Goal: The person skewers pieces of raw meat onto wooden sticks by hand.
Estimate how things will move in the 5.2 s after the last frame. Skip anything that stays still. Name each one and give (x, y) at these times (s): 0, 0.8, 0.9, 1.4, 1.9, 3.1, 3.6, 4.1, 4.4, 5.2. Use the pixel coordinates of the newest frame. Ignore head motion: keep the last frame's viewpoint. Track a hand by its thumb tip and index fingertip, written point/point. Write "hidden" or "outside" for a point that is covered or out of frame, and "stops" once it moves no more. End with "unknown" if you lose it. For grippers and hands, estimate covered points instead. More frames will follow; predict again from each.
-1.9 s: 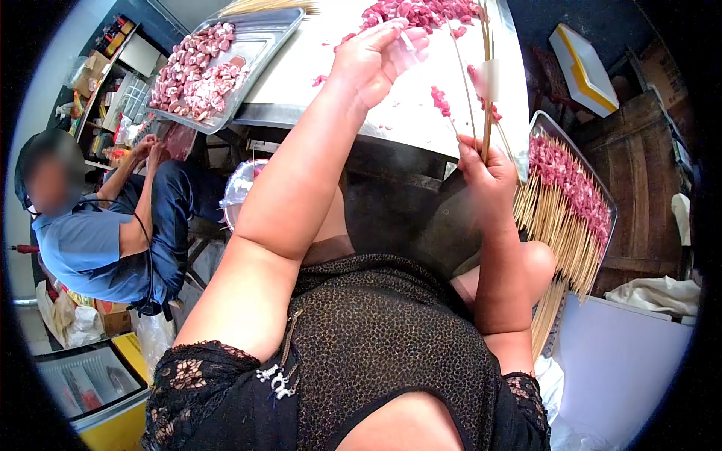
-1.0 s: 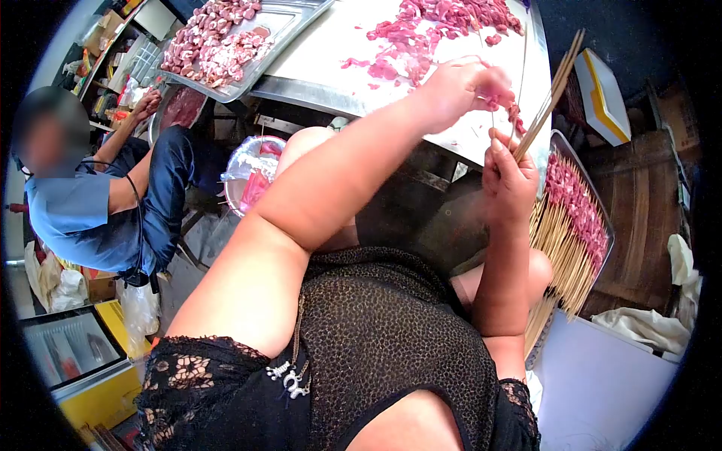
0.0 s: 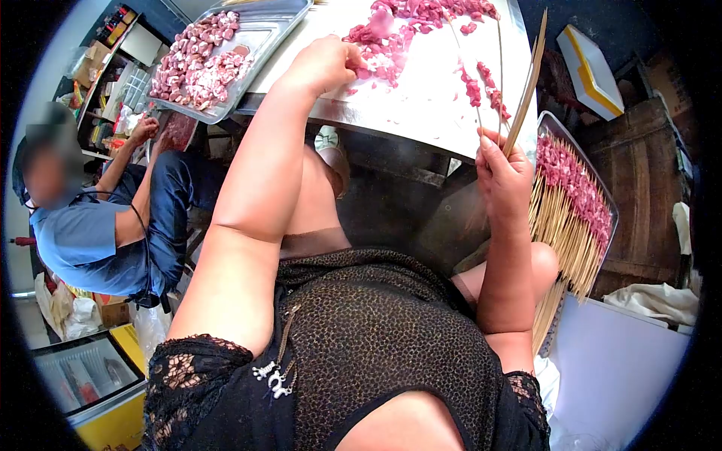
bundle of wooden skewers: (523, 104) (512, 101) (513, 103) (517, 106) (497, 113) (485, 106) (490, 109) (495, 107) (499, 106) (491, 109)
wooden skewer with red meat: (473, 92) (463, 94) (464, 96) (469, 96) (450, 103) stops
pink strip of raw meat: (359, 61) (351, 29) (347, 27) (393, 63) (382, 37) (400, 25) (410, 28) (413, 32) (405, 26) (415, 27)
left hand: (350, 74)/(359, 69) (337, 5)/(353, 14) (332, 5)/(349, 12) (395, 81)/(380, 75) (377, 29)/(388, 37) (394, 21)/(406, 22) (402, 24)/(417, 27) (413, 31)/(427, 35) (392, 19)/(406, 26) (400, 23)/(418, 26)
right hand: (486, 139)/(481, 131) (478, 139)/(471, 130) (479, 138)/(472, 130) (483, 140)/(476, 131) (472, 146)/(465, 138) (464, 147)/(458, 139) (469, 146)/(464, 139) unknown

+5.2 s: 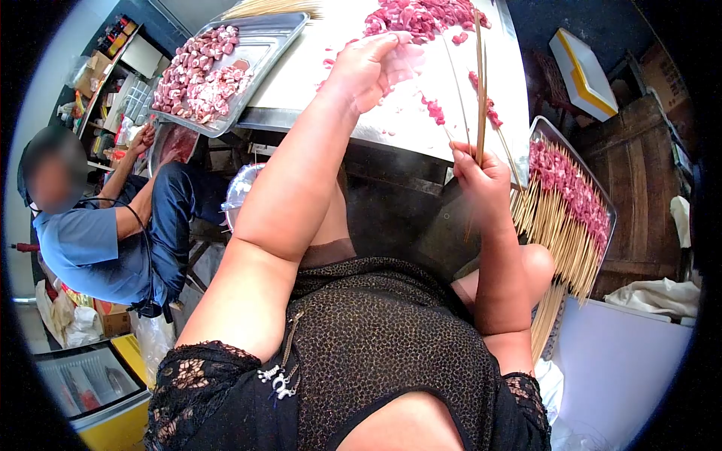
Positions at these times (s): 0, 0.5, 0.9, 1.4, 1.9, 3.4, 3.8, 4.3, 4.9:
bundle of wooden skewers: (482, 117) (484, 115) (477, 116) (472, 117) (499, 118) (472, 116) (478, 119) (484, 117) (485, 115)
wooden skewer with red meat: (437, 114) (436, 110) (429, 99) (427, 113) (446, 96) (423, 106) (428, 107) stops
pink strip of raw meat: (406, 41) (422, 55) (415, 47) (426, 61) (438, 76) (412, 91) (416, 91) (421, 93) (424, 89)
small piece of raw meat: hidden hidden hidden hidden hidden (375, 33) (372, 28) (380, 34) (409, 48)
left hand: (391, 37)/(408, 40) (415, 49)/(432, 52) (406, 39)/(423, 43) (407, 44)/(422, 59) (419, 92)/(420, 75) (370, 28)/(375, 25) (371, 29)/(375, 23) (393, 41)/(393, 28) (414, 43)/(427, 48)
right hand: (459, 152)/(452, 145) (454, 153)/(446, 147) (454, 152)/(449, 143) (444, 157)/(439, 148) (466, 154)/(463, 146) (454, 155)/(449, 147) (460, 157)/(454, 150) (465, 158)/(458, 152) (454, 152)/(447, 147)

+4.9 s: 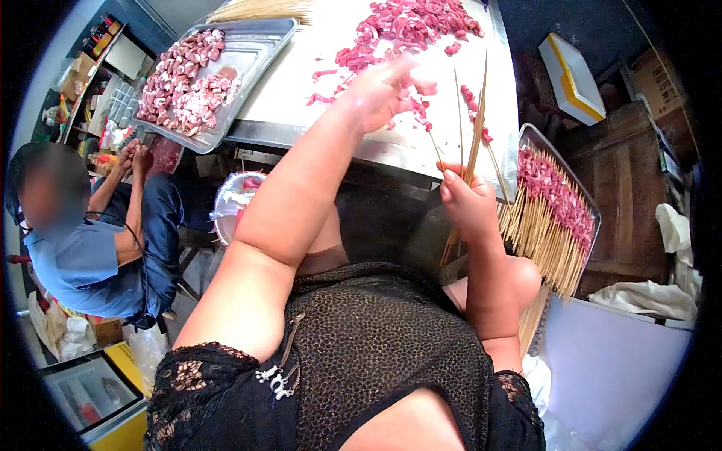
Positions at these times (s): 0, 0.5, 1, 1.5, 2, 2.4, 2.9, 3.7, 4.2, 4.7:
bundle of wooden skewers: (477, 135) (471, 147) (526, 139) (523, 126) (474, 169) (468, 154) (461, 162) (521, 170) (440, 183) (448, 154)
wooden skewer with red meat: (425, 122) (430, 128) (476, 117) (466, 130) (466, 130) (466, 130) (433, 133) (471, 135) stops
pink strip of raw meat: (417, 106) (443, 102) (470, 98) (459, 114) (459, 114) hidden hidden hidden hidden hidden
small piece of raw meat: (403, 62) (417, 64) (464, 68) (451, 94) (451, 94) (451, 94) (418, 71) (461, 95) stops
pale fatty strip of meat: hidden hidden hidden hidden hidden hidden hidden hidden (371, 83) (370, 66)
left hand: (411, 62)/(423, 66) (411, 57)/(437, 74) (329, 40)/(333, 34) (323, 77)/(316, 81) (354, 66)/(366, 54) (406, 67)/(414, 76) (417, 76)/(428, 80) (339, 56)/(339, 59) (362, 92)/(370, 84) (366, 59)/(373, 65)
right hand: (445, 172)/(438, 165) (438, 175)/(432, 167) (490, 172)/(484, 163) (515, 174)/(519, 162) (486, 200)/(494, 194) (472, 199)/(476, 196) (448, 212)/(446, 199) (510, 199)/(509, 195) (427, 229)/(412, 243) (438, 199)/(429, 208)

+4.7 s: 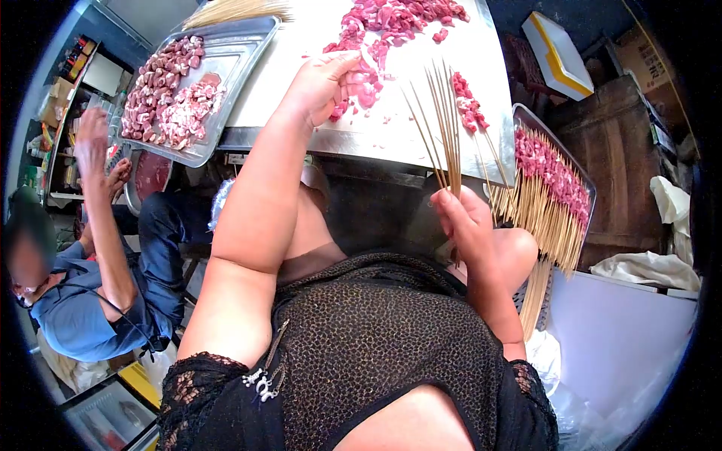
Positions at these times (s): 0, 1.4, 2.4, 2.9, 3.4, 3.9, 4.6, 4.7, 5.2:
bundle of wooden skewers: (450, 147) (460, 133) (466, 129) (460, 127) (451, 128) (449, 125) (449, 121) (448, 124) (458, 124)
pale fatty strip of meat: (363, 62) (352, 46) (368, 48) (366, 50) (364, 59) (370, 61) (372, 61) (362, 56) (366, 54)
left hand: (359, 54)/(366, 60) (359, 52)/(360, 42) (369, 53)/(369, 52) (355, 42)/(388, 61) (362, 54)/(378, 59) (365, 57)/(383, 63) (380, 66)/(390, 60) (373, 60)/(384, 56) (364, 56)/(381, 55)
right hand: (444, 192)/(435, 201) (443, 180)/(441, 169) (440, 165)/(436, 156) (437, 175)/(434, 164) (436, 173)/(434, 165) (428, 174)/(420, 167) (429, 166)/(423, 157) (428, 174)/(420, 165) (440, 171)/(435, 162)

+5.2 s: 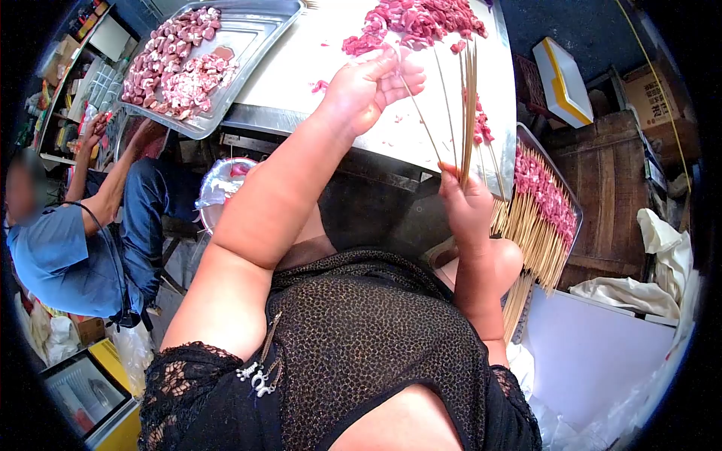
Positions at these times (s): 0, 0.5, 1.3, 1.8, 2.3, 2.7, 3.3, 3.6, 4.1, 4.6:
bundle of wooden skewers: (469, 133) (467, 127) (461, 130) (463, 127) (463, 128) (461, 121) (464, 128) (463, 126) stops
wooden skewer with pale meat: (421, 116) (424, 114) (419, 114) (415, 115) (418, 113) (417, 108) (425, 100) (420, 99) (416, 108) (411, 107)
pale fatty strip of meat: (394, 52) (399, 58) (397, 55) (389, 56) (400, 59) (406, 61) (411, 62) (405, 60) (398, 62) (391, 59)
left hand: (393, 53)/(408, 55) (405, 60)/(418, 66) (389, 54)/(405, 60) (382, 49)/(398, 52) (392, 55)/(407, 59) (395, 53)/(414, 63) (387, 48)/(397, 47) (383, 49)/(395, 48) (411, 73)/(421, 74) (396, 62)/(400, 55)
right hand: (447, 175)/(442, 166) (444, 167)/(438, 159) (443, 171)/(439, 163) (440, 171)/(434, 162) (440, 170)/(433, 162) (432, 160)/(423, 152) (440, 162)/(428, 157) (438, 162)/(426, 158) (432, 164)/(423, 157) (431, 168)/(427, 158)

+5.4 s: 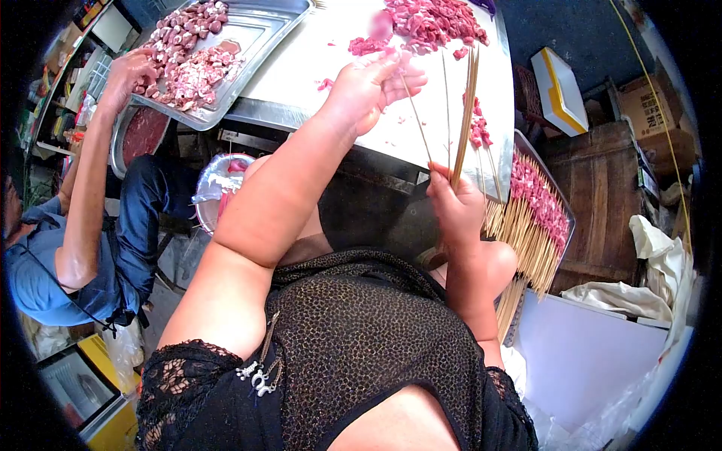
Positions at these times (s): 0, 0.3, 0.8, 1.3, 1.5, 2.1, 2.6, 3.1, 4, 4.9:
bundle of wooden skewers: (465, 133) (466, 132) (467, 135) (469, 130) (471, 133) (482, 129) (482, 134) (478, 136) (463, 138) (490, 141)
wooden skewer with pale meat: (416, 117) (418, 117) (421, 119) (421, 118) (427, 119) (437, 104) (434, 109) (431, 107) (427, 126) (460, 104)
pale fatty strip of meat: (397, 60) (403, 64) (406, 68) (408, 72) (419, 76) (432, 76) (425, 76) (424, 74) (419, 65) (460, 85)
left hand: (394, 56)/(410, 59) (400, 59)/(411, 59) (394, 54)/(408, 55) (400, 58)/(415, 63) (412, 70)/(427, 77) (400, 57)/(410, 62) (421, 88)/(424, 96) (422, 87)/(425, 99) (415, 53)/(427, 76) (411, 77)/(408, 74)
right hand: (435, 175)/(430, 166) (434, 173)/(431, 164) (440, 176)/(436, 169) (441, 173)/(434, 166) (439, 168)/(431, 160) (445, 163)/(440, 153) (446, 160)/(442, 150) (446, 162)/(441, 152) (435, 179)/(435, 165) (461, 167)/(455, 154)

